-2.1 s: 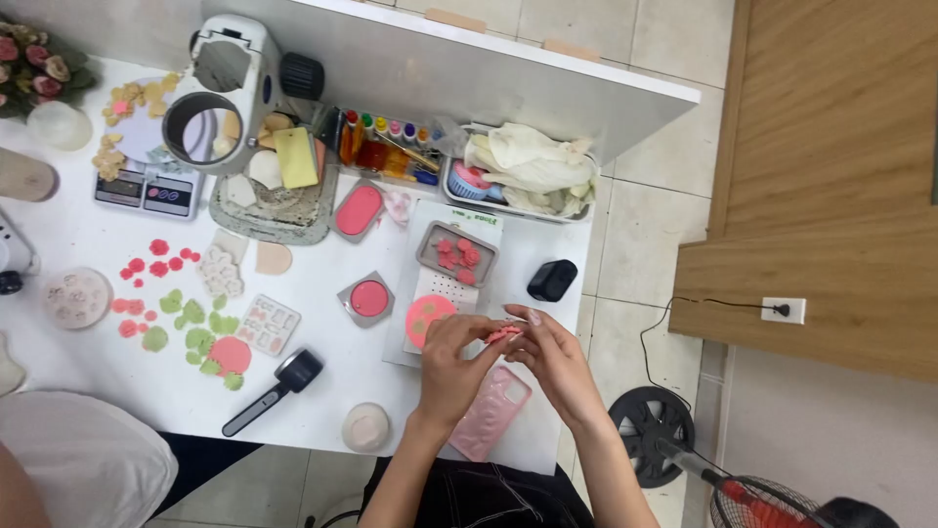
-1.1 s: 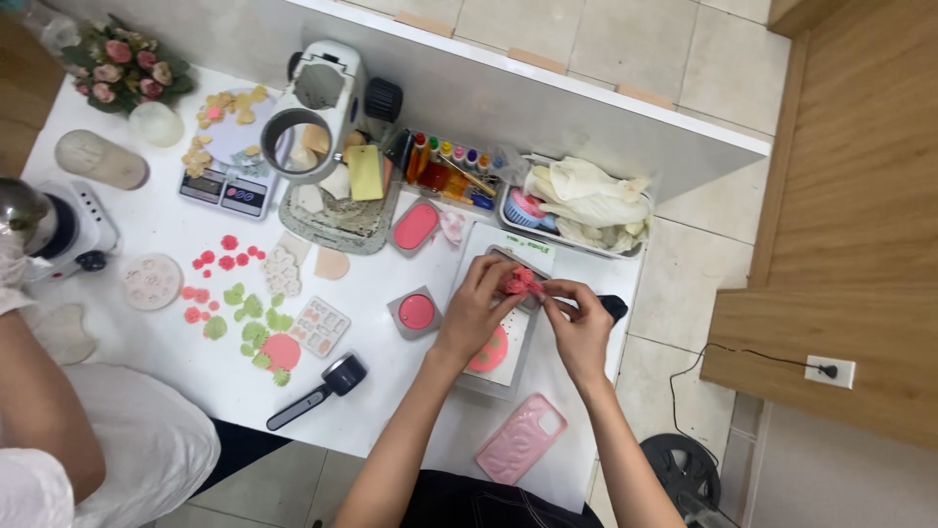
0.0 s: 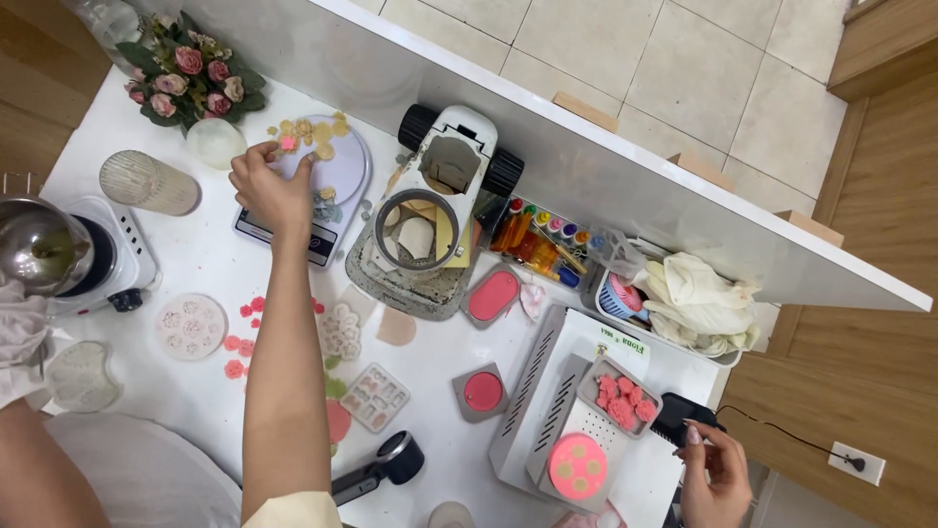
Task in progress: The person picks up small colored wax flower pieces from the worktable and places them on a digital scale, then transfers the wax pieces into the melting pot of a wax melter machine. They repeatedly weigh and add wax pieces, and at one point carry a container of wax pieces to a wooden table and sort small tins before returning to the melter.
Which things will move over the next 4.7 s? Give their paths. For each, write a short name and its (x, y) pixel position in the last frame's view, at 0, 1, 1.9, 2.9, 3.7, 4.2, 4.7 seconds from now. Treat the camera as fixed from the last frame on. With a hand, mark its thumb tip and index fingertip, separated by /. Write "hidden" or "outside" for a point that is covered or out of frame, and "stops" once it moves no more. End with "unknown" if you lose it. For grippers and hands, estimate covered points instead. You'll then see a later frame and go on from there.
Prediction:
gray rectangular tray of coral wax flowers: (620, 399) (620, 399) (620, 399) (632, 398) (641, 393) (697, 425) outside
small bright pink wax flower: (287, 142) (296, 148) (330, 187) (580, 452) (578, 463) (651, 488) outside
yellow wax daisy: hidden (302, 151) (334, 179) (584, 438) (579, 446) (649, 473) outside
left hand: (311, 162)/(275, 148) (307, 160)/(288, 146) (340, 196)/(318, 165) (574, 456)/(572, 423) (578, 466)/(570, 444) (648, 489)/(641, 465) outside
right hand: (692, 433)/(693, 426) (696, 432)/(692, 429) (688, 428)/(689, 420) (624, 434)/(675, 378) (685, 404)/(657, 382) (746, 440)/(712, 414) outside/(771, 523)

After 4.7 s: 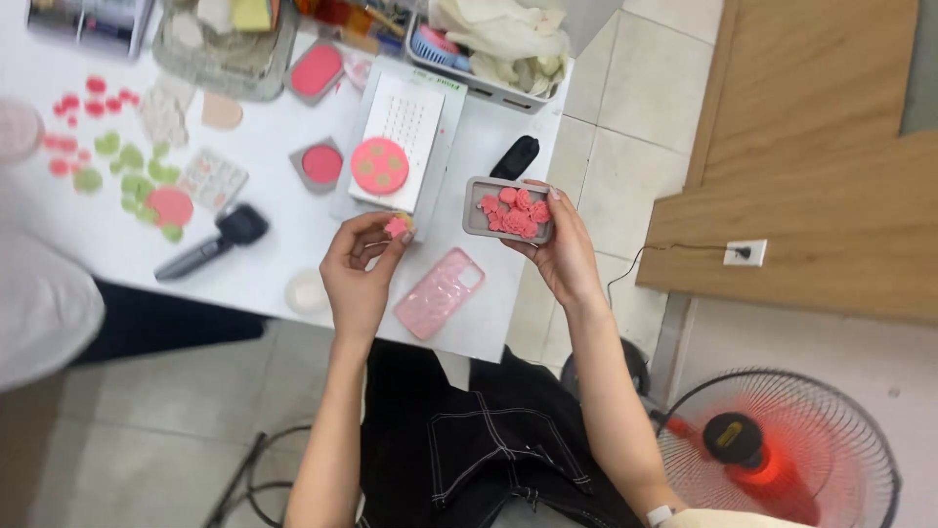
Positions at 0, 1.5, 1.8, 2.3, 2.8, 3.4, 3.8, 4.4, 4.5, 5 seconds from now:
gray rectangular tray of coral wax flowers: (509, 210) outside outside outside outside outside outside outside stops
small bright pink wax flower: (396, 227) outside outside outside hidden hidden hidden outside outside outside
yellow wax daisy: (405, 220) outside outside outside outside outside outside outside outside outside
left hand: (403, 236)/(389, 216) outside outside outside outside outside outside outside outside outside
right hand: (558, 194)/(527, 189) outside outside outside outside outside outside outside outside outside

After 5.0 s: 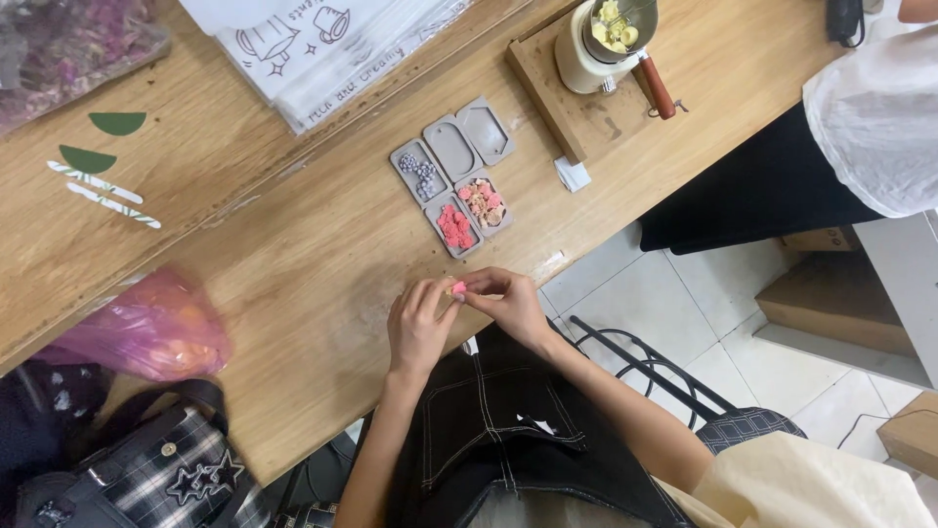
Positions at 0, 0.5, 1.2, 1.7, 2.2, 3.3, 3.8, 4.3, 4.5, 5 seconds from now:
small bright pink wax flower: (459, 289) (502, 210) (524, 200) (524, 200) (524, 200) (524, 200) (524, 200) hidden hidden hidden
yellow wax daisy: (448, 289) (449, 273) (466, 272) (503, 252) (531, 137) (446, 133) (447, 137) (421, 513) outside outside
gray tray with oval recess: (451, 148) (451, 148) (451, 148) (451, 148) (451, 148) (456, 137) (462, 163) outside outside outside
left hand: (459, 298)/(450, 280) (455, 283)/(446, 268) (466, 287)/(444, 264) (491, 291)/(474, 264) (486, 279)/(470, 257) (482, 300)/(459, 289) (488, 334)/(469, 325) outside outside outside
right hand: (464, 297)/(464, 283) (505, 212)/(505, 210) (481, 278)/(472, 265) (524, 253)/(514, 247) (546, 135)/(544, 129) (453, 135)/(447, 107) (459, 148)/(453, 121) outside outside outside

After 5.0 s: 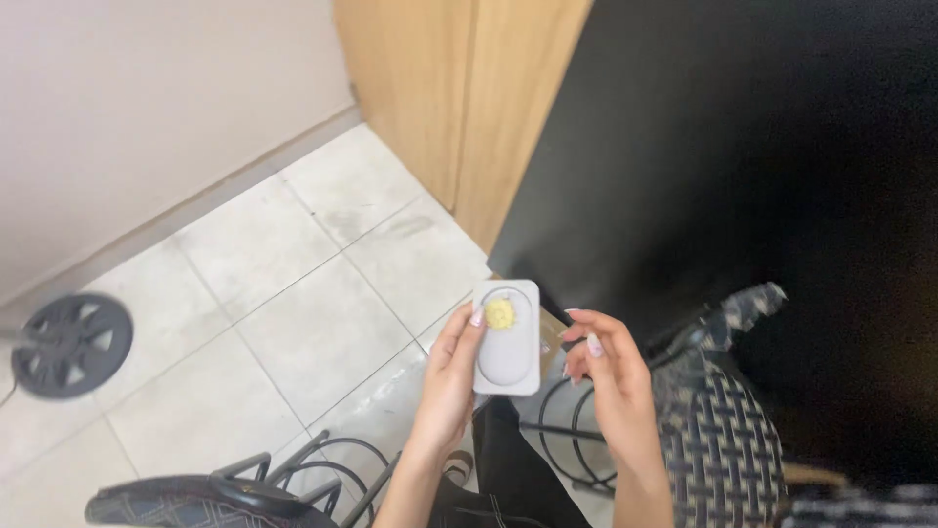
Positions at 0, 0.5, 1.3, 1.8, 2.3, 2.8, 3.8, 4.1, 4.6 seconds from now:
yellow wax daisy: (500, 312) (206, 222) outside hidden hidden hidden hidden hidden hidden
gray tray with oval recess: (506, 337) (237, 243) outside outside hidden hidden hidden hidden hidden
left hand: (482, 319)/(504, 305) (182, 237)/(212, 227) outside unknown
right hand: (588, 344)/(572, 320) (347, 234)/(330, 237) outside outside unknown

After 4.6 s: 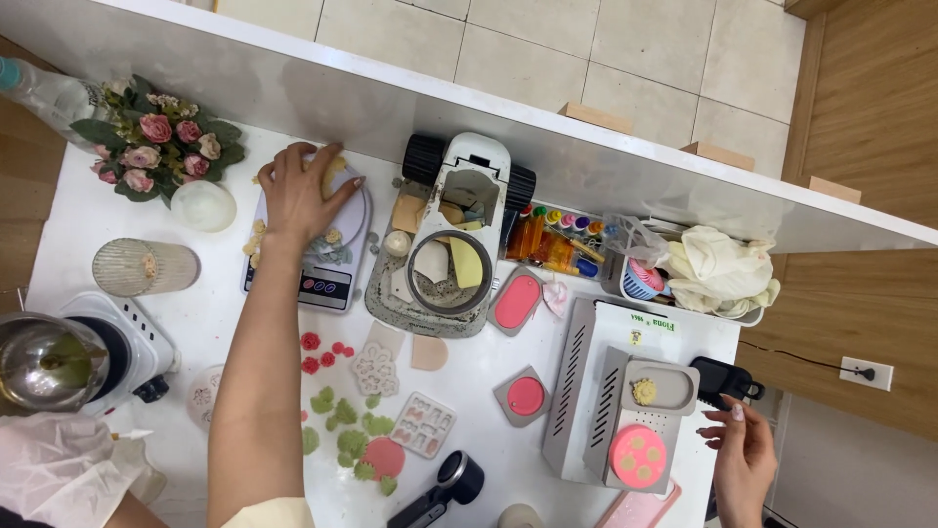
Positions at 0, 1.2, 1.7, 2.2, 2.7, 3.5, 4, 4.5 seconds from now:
bunch of yellow wax flowers: (331, 175) hidden (273, 149) (220, 223) (624, 483) (668, 494) (624, 481) (639, 493)
round yellow wax flower: hidden hidden hidden hidden hidden (664, 465) (655, 383) (658, 378)
small round yellow wax flower: hidden hidden hidden hidden hidden (631, 435) (601, 427) (627, 444)
left hand: (358, 181)/(334, 146) (337, 151)/(325, 153) (306, 127)/(293, 149) (153, 198)/(194, 212) (590, 418)/(612, 442) (656, 466)/(677, 437) (621, 457)/(638, 421) (651, 479)/(644, 422)
right hand: (737, 411)/(727, 402) (744, 414)/(719, 411) (754, 418)/(729, 413) (772, 412)/(743, 405) (771, 491)/(741, 478) (709, 509)/(706, 483) (695, 409)/(698, 398) (675, 504)/(684, 476)

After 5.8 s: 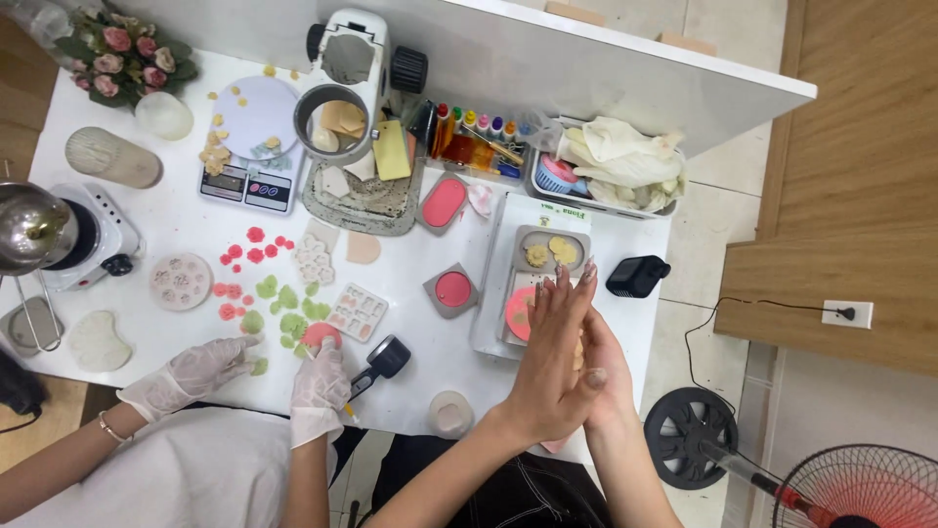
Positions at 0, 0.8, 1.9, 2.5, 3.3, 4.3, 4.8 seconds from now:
bunch of yellow wax flowers: (577, 355) (616, 309) (612, 335) (632, 359) (646, 355) (624, 357) (704, 416)
small yellow wax pieces: hidden hidden hidden hidden hidden (284, 56) (567, 242)
left hand: (606, 369)/(581, 272) (607, 325)/(602, 290) (583, 258)/(574, 252) (240, 137)/(232, 121) (242, 107)/(215, 87) (263, 52)/(287, 39) (569, 242)/(584, 213)
right hand: (596, 310)/(569, 280) (673, 275)/(610, 239) (637, 305)/(618, 288) (653, 316)/(643, 312) (676, 312)/(670, 319) (651, 312)/(647, 314) (730, 378)/(731, 381)

